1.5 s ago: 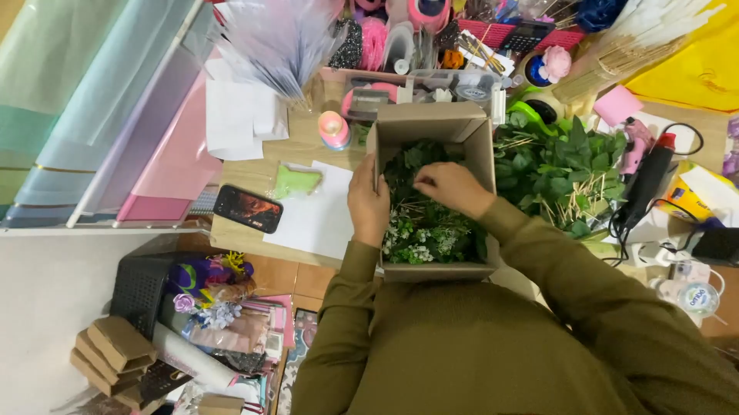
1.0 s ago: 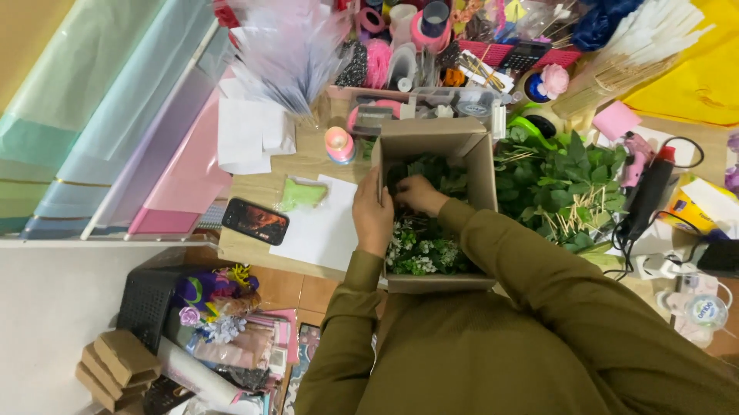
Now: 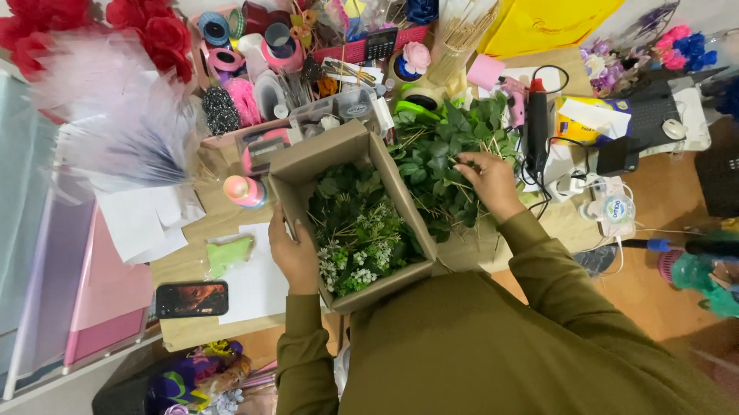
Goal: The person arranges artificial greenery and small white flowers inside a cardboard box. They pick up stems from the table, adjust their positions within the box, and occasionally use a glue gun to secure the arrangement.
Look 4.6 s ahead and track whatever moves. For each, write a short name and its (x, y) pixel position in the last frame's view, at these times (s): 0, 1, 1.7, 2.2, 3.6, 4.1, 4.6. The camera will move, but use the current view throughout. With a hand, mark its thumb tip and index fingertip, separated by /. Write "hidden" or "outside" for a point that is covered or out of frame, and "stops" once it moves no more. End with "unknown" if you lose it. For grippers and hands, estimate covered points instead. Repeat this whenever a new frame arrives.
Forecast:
dark green leaf sprig on a wooden pick: hidden hidden (319, 216) (323, 194) hidden hidden hidden
right hand: (456, 167)/(459, 157) (344, 203)/(349, 203) (305, 217)/(314, 211) (322, 167)/(324, 170) (413, 117)/(411, 110) (336, 235)/(344, 229) (330, 235)/(342, 229)

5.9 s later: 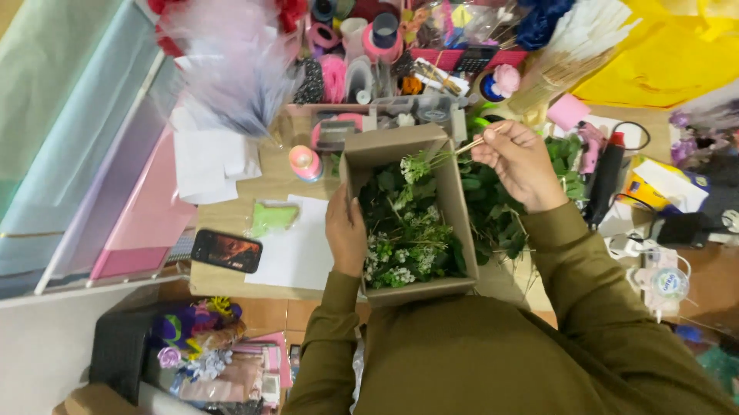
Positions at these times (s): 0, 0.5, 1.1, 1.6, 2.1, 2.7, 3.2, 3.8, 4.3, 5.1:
white flower sprig on a wooden pick: (427, 163) (542, 232) (484, 269) (482, 279) (488, 265) (489, 265) hidden hidden hidden hidden
small white flower sprig on a wooden pick: hidden hidden hidden hidden hidden hidden hidden hidden (397, 219) (447, 216)
left hand: (353, 199)/(345, 184) (358, 199)/(351, 180) (361, 199)/(351, 182) (362, 201)/(353, 183) (362, 199)/(352, 182) (363, 200)/(354, 182) (358, 196)/(350, 179) (348, 201)/(340, 184) (351, 200)/(343, 183) (480, 248)/(480, 245)
right hand: (488, 134)/(485, 131) (588, 238)/(585, 235) (507, 286)/(505, 291) (482, 301)/(497, 285) (507, 282)/(508, 278) (515, 283)/(514, 278) (501, 232)/(500, 226) (390, 221)/(394, 226) (399, 203)/(401, 201) (472, 241)/(460, 239)

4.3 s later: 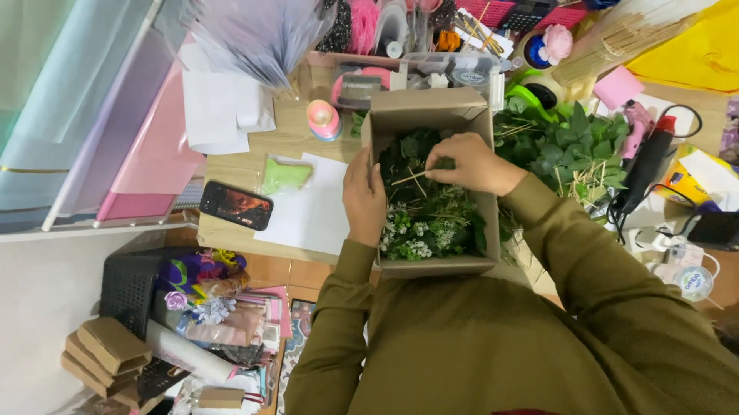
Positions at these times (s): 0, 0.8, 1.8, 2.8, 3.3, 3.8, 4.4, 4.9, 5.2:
small white flower sprig on a wooden pick: (423, 190) (486, 194) (529, 224) hidden hidden hidden hidden hidden hidden
yellow bud sprig on a wooden pick: hidden hidden hidden hidden hidden hidden (462, 197) (481, 191) (488, 174)
left hand: (375, 165)/(367, 146) (520, 233)/(518, 230) (494, 217)/(494, 207) (384, 177)/(374, 155) (378, 177)/(368, 155) (377, 175)/(370, 152) (427, 186)/(447, 173) (450, 183)/(457, 177) (443, 173)/(461, 171)
right hand: (427, 173)/(428, 172) (510, 224)/(496, 221) (548, 256)/(550, 250) (527, 190)/(526, 182) (419, 180)/(420, 185) (438, 167)/(448, 173) (473, 172)/(485, 179) (503, 171)/(511, 175) (536, 145)/(530, 153)

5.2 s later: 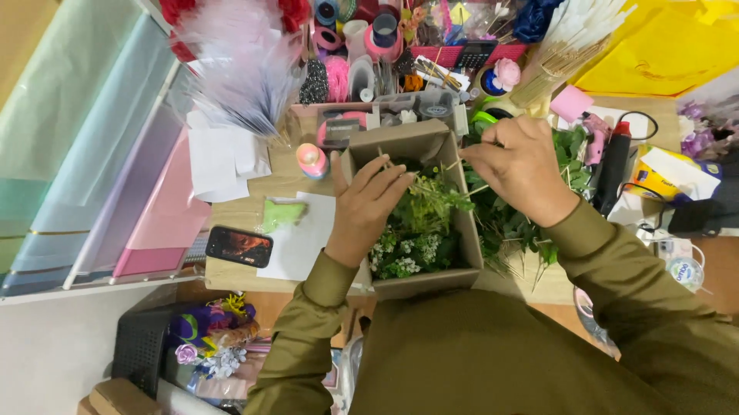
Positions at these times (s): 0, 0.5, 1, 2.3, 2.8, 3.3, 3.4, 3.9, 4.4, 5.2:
yellow bud sprig on a wooden pick: (436, 178) (444, 150) (486, 159) (492, 249) hidden hidden hidden hidden hidden hidden
white and light green flower sprig: (395, 179) (357, 136) (443, 163) (489, 245) hidden hidden hidden hidden hidden hidden
small green sprig with white blossoms: hidden hidden hidden (425, 187) (425, 187) (425, 187) (425, 187) hidden hidden (538, 198)
left hand: (397, 180)/(410, 176) (382, 181)/(388, 169) (483, 198)/(481, 191) (373, 208)/(370, 188) (364, 209)/(364, 193) (357, 210)/(359, 196) (356, 210)/(358, 195) (356, 211)/(359, 195) (357, 214)/(359, 198) (425, 215)/(426, 205)
right hand: (471, 148)/(468, 156) (476, 172)/(477, 162) (483, 199)/(487, 188) (513, 271)/(515, 269) (485, 221)/(483, 213) (402, 214)/(397, 213) (418, 217)/(418, 219) (408, 172)/(407, 177) (412, 174)/(414, 179) (529, 230)/(532, 221)

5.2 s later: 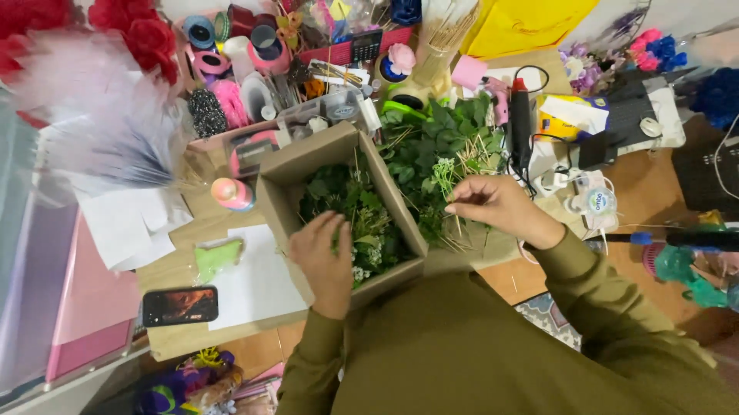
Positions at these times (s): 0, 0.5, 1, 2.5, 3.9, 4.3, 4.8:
small green sprig with white blossoms: (446, 180) (442, 195) (434, 228) hidden hidden hidden hidden
bright green ivy leaf sprig: hidden hidden hidden (399, 161) (463, 142) stops
left hand: (345, 226)/(345, 216) (438, 209)/(435, 201) (305, 233)/(271, 213) (288, 235)/(271, 222) (285, 235)/(268, 224) (283, 237)/(266, 226) (284, 234)/(259, 225)
right hand: (446, 213)/(447, 203) (451, 220)/(450, 211) (449, 235)/(447, 230) (401, 170)/(396, 164) (314, 191)/(302, 197) (335, 190)/(335, 193) (335, 167)/(331, 171)

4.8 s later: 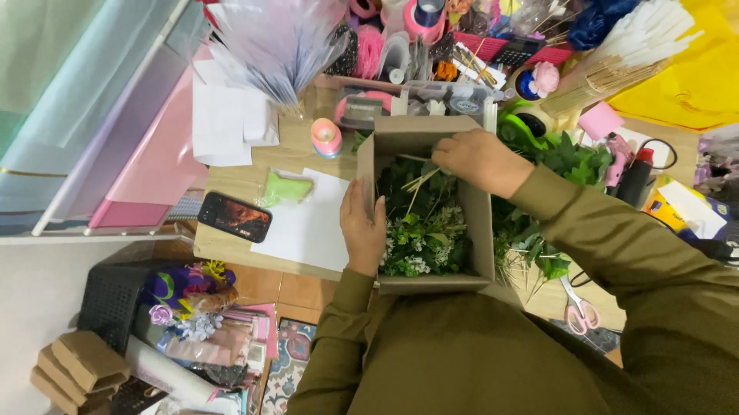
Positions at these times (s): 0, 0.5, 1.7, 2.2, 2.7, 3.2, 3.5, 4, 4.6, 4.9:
dark green leaf on a wooden pick: (425, 175) (498, 180) (583, 214) (630, 219) (588, 203) hidden hidden hidden hidden hidden
rose leaf sprig on a wooden pick: (427, 173) (515, 192) (575, 196) (580, 200) (560, 189) (593, 210) (607, 216) (620, 216) (604, 207) (624, 197)
left hand: (380, 197)/(361, 179) (501, 220)/(504, 221) (565, 228)/(558, 220) (561, 229)/(557, 219) (546, 218)/(537, 210) (576, 243)/(569, 229) (583, 245)/(575, 234) (586, 275)/(579, 240) (392, 178)/(376, 153) (382, 182)/(375, 149)
right hand: (451, 157)/(446, 159) (511, 197)/(511, 198) (567, 241)/(570, 233) (598, 238)/(594, 235) (576, 216)/(578, 214) (600, 231)/(601, 231) (589, 253)/(583, 250) (604, 241)/(605, 239) (608, 229)/(615, 223) (524, 176)/(520, 168)

